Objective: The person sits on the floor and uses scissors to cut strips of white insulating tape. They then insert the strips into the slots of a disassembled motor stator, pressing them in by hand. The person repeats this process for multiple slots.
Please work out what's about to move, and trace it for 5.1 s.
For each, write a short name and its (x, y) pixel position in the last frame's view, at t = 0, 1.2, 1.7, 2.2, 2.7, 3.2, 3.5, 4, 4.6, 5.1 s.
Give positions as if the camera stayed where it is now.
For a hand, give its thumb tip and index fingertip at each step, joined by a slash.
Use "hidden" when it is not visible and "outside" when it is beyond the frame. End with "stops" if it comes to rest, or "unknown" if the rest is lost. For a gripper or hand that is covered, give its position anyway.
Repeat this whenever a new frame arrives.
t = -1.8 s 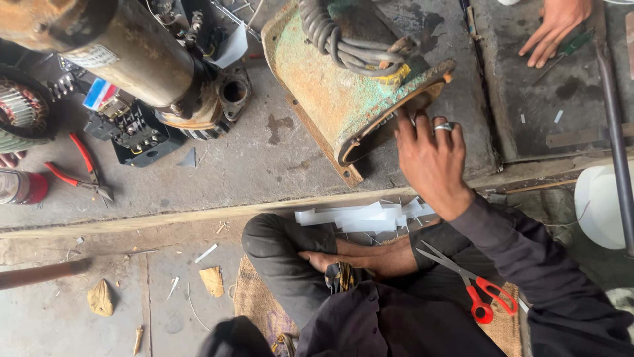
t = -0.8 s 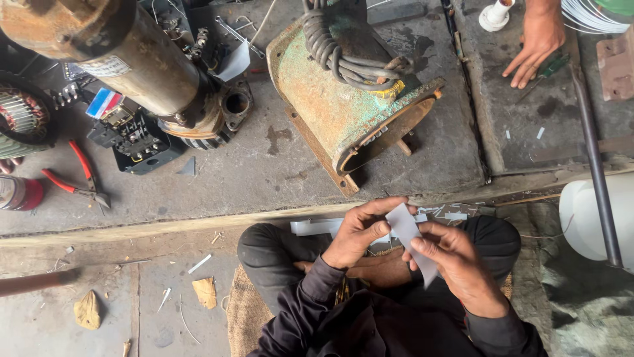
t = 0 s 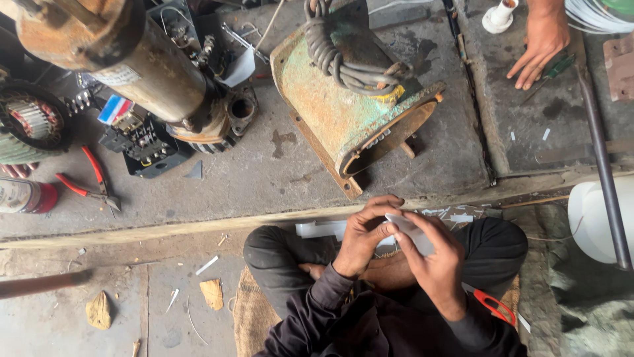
white insulating strip: (409, 232) (411, 163) (422, 160) (450, 171) (448, 169) (444, 150) (439, 145) (394, 137) hidden hidden
right hand: (398, 230)/(409, 211) (425, 171)/(431, 158) (417, 166)/(423, 152) (403, 138)/(404, 130) (406, 141)/(407, 133) (403, 141)/(405, 134) (398, 142)/(405, 134) (396, 156)/(408, 128) (396, 145)/(403, 124) (397, 147)/(405, 127)

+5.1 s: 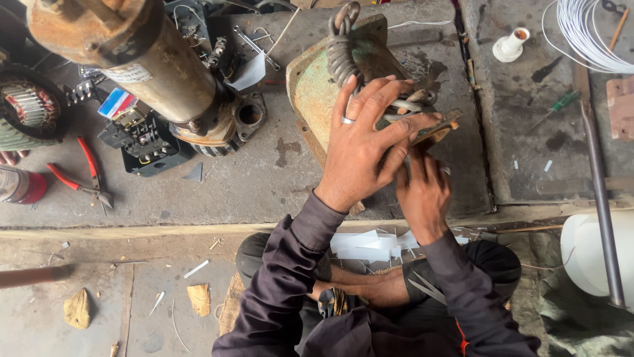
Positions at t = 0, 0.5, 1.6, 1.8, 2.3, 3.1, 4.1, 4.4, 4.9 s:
right hand: (402, 166)/(412, 147) (402, 163)/(408, 143) (418, 169)/(418, 161) (417, 168)/(416, 160) (418, 162)/(448, 147) (405, 153)/(419, 135) (404, 149)/(420, 129) (411, 159)/(417, 153) (407, 153)/(410, 148)

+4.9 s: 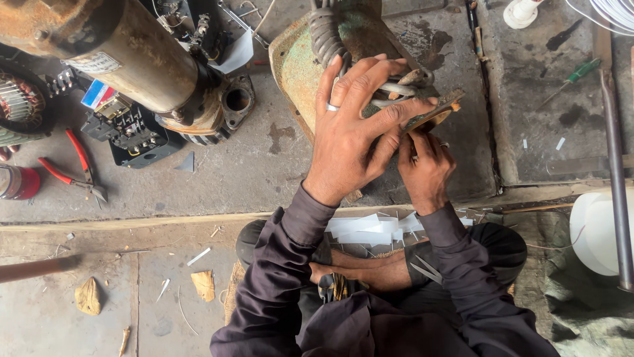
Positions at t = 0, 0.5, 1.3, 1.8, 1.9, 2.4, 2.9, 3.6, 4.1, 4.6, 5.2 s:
rusty green motor stator housing: (353, 77) (353, 77) (353, 77) (353, 77) (353, 77) (353, 77) (353, 77) (345, 91) (350, 79) (380, 54) (389, 52)
left hand: (399, 125)/(426, 105) (398, 125)/(428, 102) (397, 121)/(430, 99) (296, 170)/(288, 137) (293, 205)/(292, 181) (294, 259)/(289, 254) (303, 228)/(304, 215) (354, 160)/(318, 129) (366, 144)/(348, 106) (413, 126)/(405, 60) (321, 94)/(330, 98)
right hand: (407, 135)/(410, 129) (405, 135)/(411, 127) (411, 132)/(415, 123) (459, 163)/(471, 152) (465, 179)/(472, 169) (465, 201)/(470, 200) (506, 192)/(486, 183) (346, 84)/(315, 34) (379, 55)/(352, 13) (445, 3)/outside outside

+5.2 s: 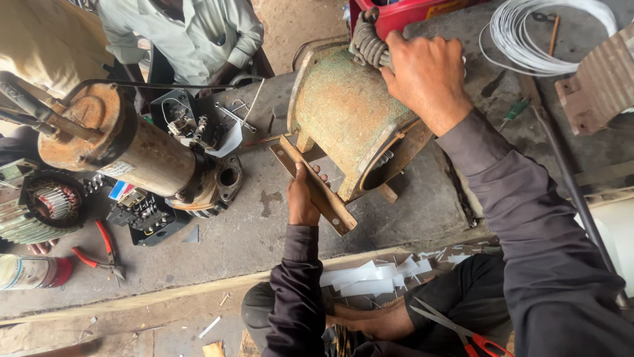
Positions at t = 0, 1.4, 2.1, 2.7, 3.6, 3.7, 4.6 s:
rusty green motor stator housing: (355, 119) (394, 101) (415, 114) (407, 114) (357, 143) (351, 141) (331, 153)
left hand: (298, 162)/(309, 163) (324, 124)/(326, 126) (355, 100)/(346, 102) (339, 71)/(342, 85) (285, 137)/(288, 144) (278, 129)/(283, 135) (262, 139)/(263, 134)
right hand: (385, 70)/(398, 46) (432, 49)/(447, 35) (448, 63)/(458, 59) (455, 98)/(466, 114) (396, 115)/(398, 123) (391, 123)/(398, 130) (432, 219)/(433, 206)

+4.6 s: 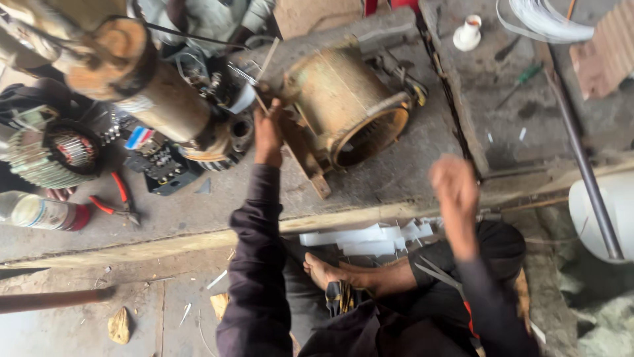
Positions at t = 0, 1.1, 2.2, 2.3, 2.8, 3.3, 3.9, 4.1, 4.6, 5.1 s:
rusty green motor stator housing: (342, 107) (345, 107) (358, 119) (348, 112) stops
white insulating strip: hidden (379, 236) (398, 239) (413, 247) (404, 266) (388, 272) (385, 260) (383, 278) (389, 265) (398, 264)
left hand: (277, 88)/(277, 84) (312, 111)/(303, 80) (311, 111)/(289, 98) (323, 168)/(308, 153) (401, 277)/(398, 249) (392, 274)/(396, 251) (375, 268)/(396, 257) (355, 266)/(390, 256) (379, 274)/(400, 256) (395, 271)/(393, 252)
right hand: (438, 171)/(439, 159) (379, 267)/(373, 263) (413, 243)/(414, 242) (435, 250)/(433, 251) (418, 266)/(418, 265) (465, 229)/(468, 220) (388, 269)/(396, 251) (402, 280)/(410, 259) (374, 288)/(380, 252) (390, 274)/(400, 244)

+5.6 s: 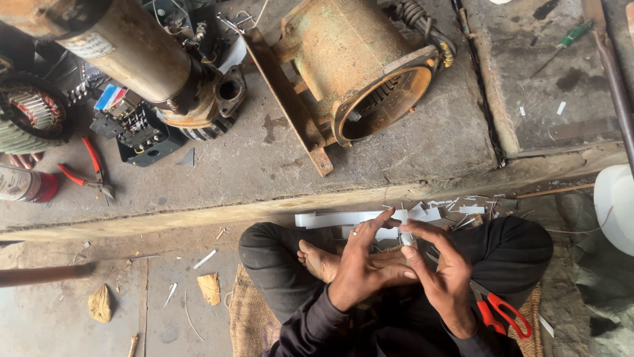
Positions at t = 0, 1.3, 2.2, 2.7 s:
white insulating strip: (406, 236) (408, 201) (372, 127) (372, 131)
left hand: (409, 270)/(389, 217) (340, 190)/(340, 174) (349, 87)/(336, 61) (348, 87)/(337, 64)
right hand: (406, 248)/(409, 228) (400, 203)/(401, 184) (364, 123)/(368, 114) (363, 123)/(364, 113)

